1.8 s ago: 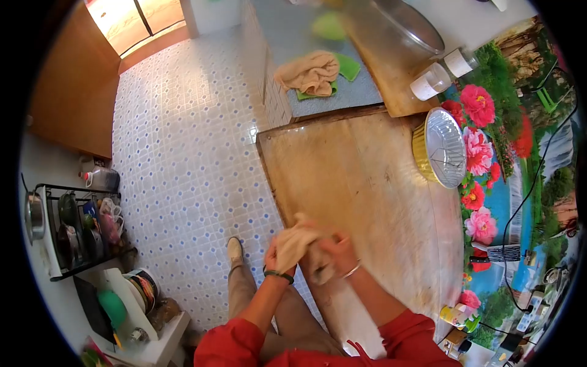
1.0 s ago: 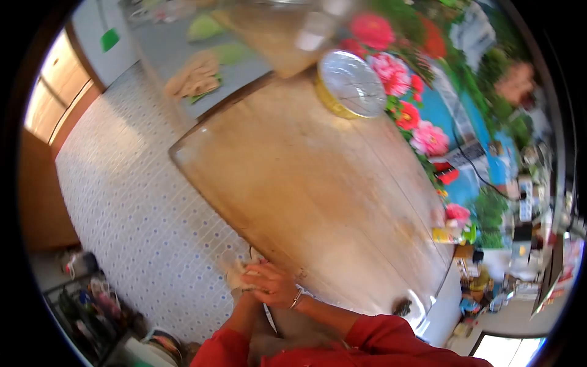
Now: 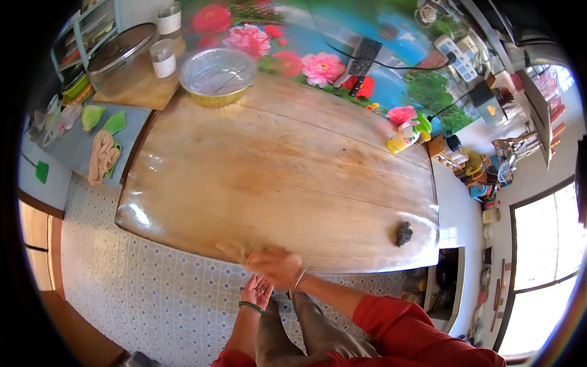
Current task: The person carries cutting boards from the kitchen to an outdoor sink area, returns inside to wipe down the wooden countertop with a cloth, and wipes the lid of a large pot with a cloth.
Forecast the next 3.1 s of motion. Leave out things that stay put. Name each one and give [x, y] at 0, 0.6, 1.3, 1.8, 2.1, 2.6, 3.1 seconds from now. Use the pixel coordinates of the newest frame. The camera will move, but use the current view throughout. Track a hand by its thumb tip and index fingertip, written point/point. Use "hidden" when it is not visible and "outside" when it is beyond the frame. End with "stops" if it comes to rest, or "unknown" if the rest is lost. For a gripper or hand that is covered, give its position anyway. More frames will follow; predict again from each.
beige wiping cloth: [240, 254] [382, 241] [339, 272] [369, 218] [369, 211] [146, 154] [108, 249]
handful of food crumbs: [260, 288] [277, 290] [256, 307] [222, 320] [198, 309] [153, 261] hidden
left hand: [250, 277]/[260, 275] [270, 276]/[280, 277] [249, 294]/[259, 293] [212, 309]/[223, 307] [187, 299]/[196, 295] [140, 253]/[150, 248] [147, 269]/[155, 267]
right hand: [266, 272]/[252, 267] [373, 247]/[379, 236] [349, 257]/[345, 241] [358, 230]/[378, 214] [361, 212]/[373, 206] [148, 173]/[142, 155] [119, 242]/[107, 239]

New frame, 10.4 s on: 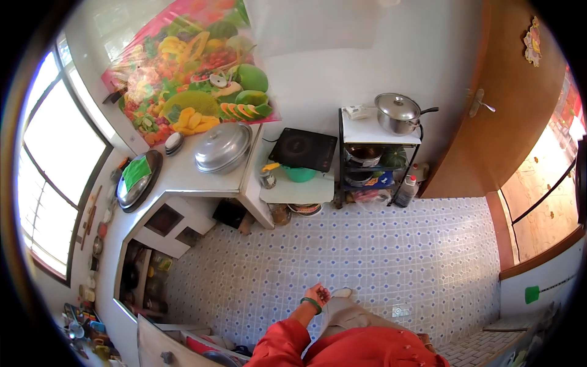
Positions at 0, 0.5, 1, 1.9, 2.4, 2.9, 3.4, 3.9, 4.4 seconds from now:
brown embroidered mesh door curtain: [550, 188] [550, 188] [550, 188] [550, 188] [550, 188] [550, 188] [550, 188] [573, 159] hidden
handful of food crumbs: [322, 294] [329, 293] [340, 284] hidden hidden hidden hidden [551, 181] [564, 175]
left hand: [319, 283]/[320, 289] [326, 284]/[329, 287] [338, 273]/[340, 279] [443, 199]/[445, 202] [481, 200]/[484, 201] [511, 175]/[513, 177] [531, 175]/[532, 177] [551, 179]/[552, 179] [564, 175]/[564, 175]
right hand: [412, 335]/[411, 335] [410, 338]/[410, 335] [421, 336]/[417, 338] [469, 289]/[465, 289] [495, 292]/[492, 294] [523, 230]/[521, 232] [549, 200]/[547, 201] [566, 178]/[565, 177] unknown

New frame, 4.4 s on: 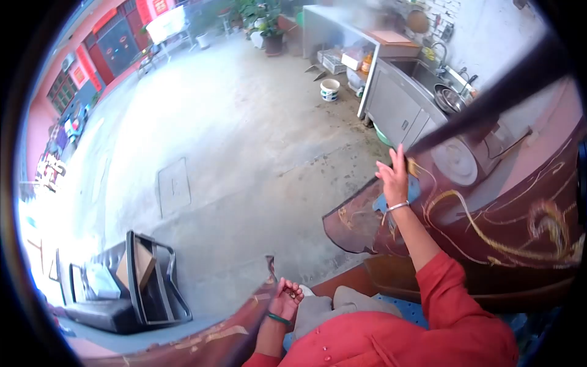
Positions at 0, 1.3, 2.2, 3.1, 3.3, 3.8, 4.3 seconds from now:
handful of food crumbs: [291, 295] hidden [295, 75] hidden hidden hidden hidden
left hand: [281, 280]/[288, 287] [255, 137]/[258, 136] [293, 72]/[296, 72] [329, 43]/[333, 47] [331, 46]/[335, 53] [329, 33]/[335, 38] [339, 24]/[341, 26]
right hand: [383, 167]/[400, 147] [327, 120]/[326, 123] [338, 75]/[338, 78] [353, 66]/[353, 68] [348, 52]/[349, 54] [334, 28]/[334, 28] [336, 34]/[331, 35]

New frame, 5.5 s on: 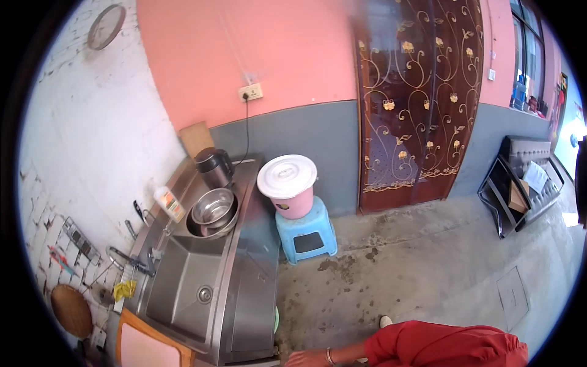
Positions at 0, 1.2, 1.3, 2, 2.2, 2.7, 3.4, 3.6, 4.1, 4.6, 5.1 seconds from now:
brown embroidered mesh door curtain: [427, 101] [427, 101] [427, 101] [427, 101] [427, 101] [424, 83] [403, 91] [398, 95] hidden hidden hidden
left hand: outside/[295, 362] [362, 187]/[369, 186] [363, 175]/[368, 175] [421, 124]/[422, 124] [431, 115]/[432, 116] [420, 103]/[421, 103] [394, 88]/[393, 88] [397, 91]/[392, 91] [395, 91]/[392, 93] [377, 87]/[377, 89] [365, 90]/[364, 92]
right hand: [304, 362]/[292, 359] [431, 244]/[428, 248] [427, 230]/[425, 233] [450, 219]/[447, 222] [454, 204]/[451, 207] [439, 163]/[437, 165] [439, 124]/[440, 127] [439, 129]/[438, 130] [425, 118]/[424, 119] [419, 125]/[418, 127] [403, 118]/[403, 119]

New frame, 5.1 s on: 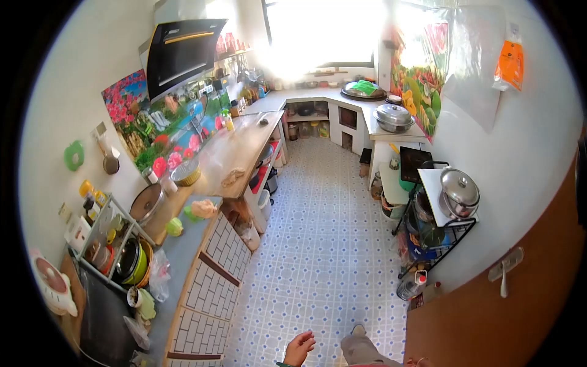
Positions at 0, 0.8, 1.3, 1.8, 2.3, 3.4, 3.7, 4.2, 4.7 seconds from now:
beige wiping cloth: [233, 176] [233, 176] [233, 176] [233, 176] [232, 178] [229, 192] [228, 196] [251, 144] [304, 144]
left hand: [310, 341]/[309, 334] [308, 232]/[308, 233] [289, 188]/[289, 191] [271, 175]/[271, 179] [244, 183]/[243, 185] [250, 193]/[253, 195] [242, 185]/[244, 188] [241, 177]/[243, 178] [226, 175]/[229, 176]
right hand: [409, 356]/[407, 358] [382, 266]/[380, 272] [358, 222]/[357, 228] [322, 174]/[324, 178] [237, 162]/[230, 159] [254, 187]/[250, 192] [228, 178]/[221, 181] [250, 139]/[248, 138] [292, 134]/[294, 135]

